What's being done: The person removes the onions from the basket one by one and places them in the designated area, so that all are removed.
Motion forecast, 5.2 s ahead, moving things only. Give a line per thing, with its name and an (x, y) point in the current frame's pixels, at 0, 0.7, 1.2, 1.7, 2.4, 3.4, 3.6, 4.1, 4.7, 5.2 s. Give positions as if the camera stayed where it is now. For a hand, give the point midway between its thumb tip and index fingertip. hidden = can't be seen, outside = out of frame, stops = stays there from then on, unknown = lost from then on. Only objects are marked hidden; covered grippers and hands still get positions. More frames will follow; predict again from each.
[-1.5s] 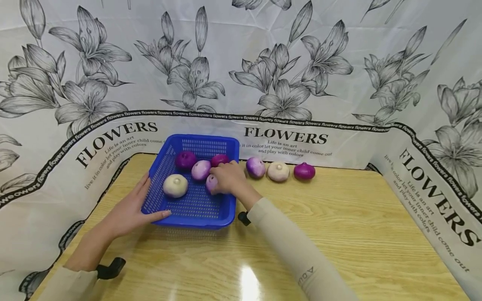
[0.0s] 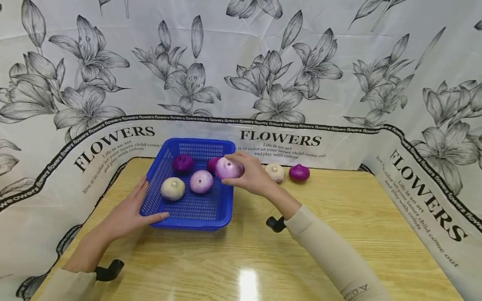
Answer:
purple and white onion: (227, 169) (246, 178) (253, 187) stops
right hand: (231, 169) (249, 177) (257, 186) (256, 189) (262, 188) (240, 178) (231, 178) (214, 178) (210, 183) (210, 189)

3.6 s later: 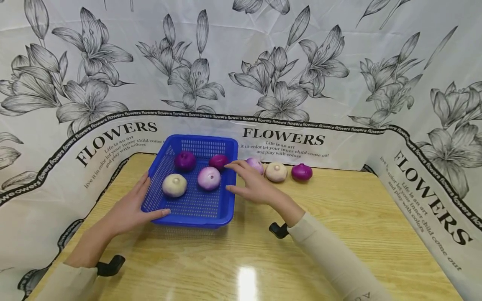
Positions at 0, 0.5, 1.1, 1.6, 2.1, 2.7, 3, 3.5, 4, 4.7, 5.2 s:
pale lilac onion: (209, 178) (209, 178) (207, 180) (206, 188) (204, 186) (213, 167) (228, 171) (256, 175) (279, 181) (287, 188) (283, 190)
right hand: (233, 176) (217, 176) (213, 180) (212, 186) (209, 185) (218, 168) (234, 170) (261, 175) (284, 180) (293, 185) (288, 187)

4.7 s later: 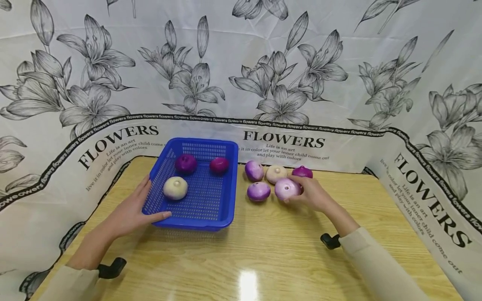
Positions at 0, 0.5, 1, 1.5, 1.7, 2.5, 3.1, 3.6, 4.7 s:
right hand: (293, 187) (288, 189) (288, 189) (292, 188) (288, 186) (240, 177) (208, 163) (186, 168) (180, 191)

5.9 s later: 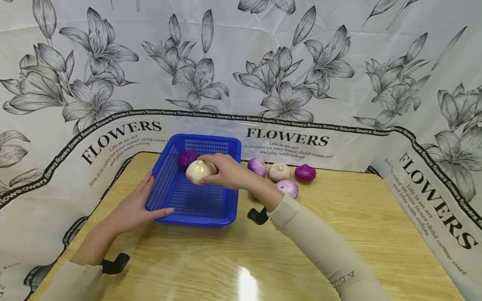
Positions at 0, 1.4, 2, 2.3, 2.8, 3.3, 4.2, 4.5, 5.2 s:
white onion: (200, 172) (270, 185) (302, 184) (310, 185) (314, 191) (314, 194) stops
right hand: (206, 172) (276, 183) (307, 182) (315, 183) (319, 187) (317, 190) (323, 191) (325, 189) (290, 174)

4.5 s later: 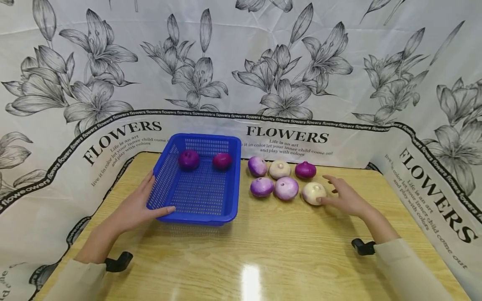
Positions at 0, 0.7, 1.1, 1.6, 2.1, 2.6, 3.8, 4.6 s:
dark magenta onion: (221, 161) (221, 161) (221, 161) (221, 161) (220, 161) (219, 162) (214, 154) (235, 161)
right hand: (326, 186) (290, 172) (263, 166) (237, 160) (224, 158) (223, 162) (219, 154) (241, 161)

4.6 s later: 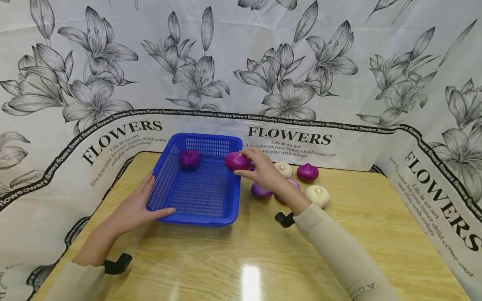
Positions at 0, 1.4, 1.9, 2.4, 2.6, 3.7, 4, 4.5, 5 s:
dark magenta onion: (236, 162) (257, 197) (262, 209) (263, 214) (262, 213) (258, 214) stops
right hand: (243, 162) (265, 196) (270, 209) (269, 213) (269, 213) (273, 209) (271, 198) (249, 175) (230, 160)

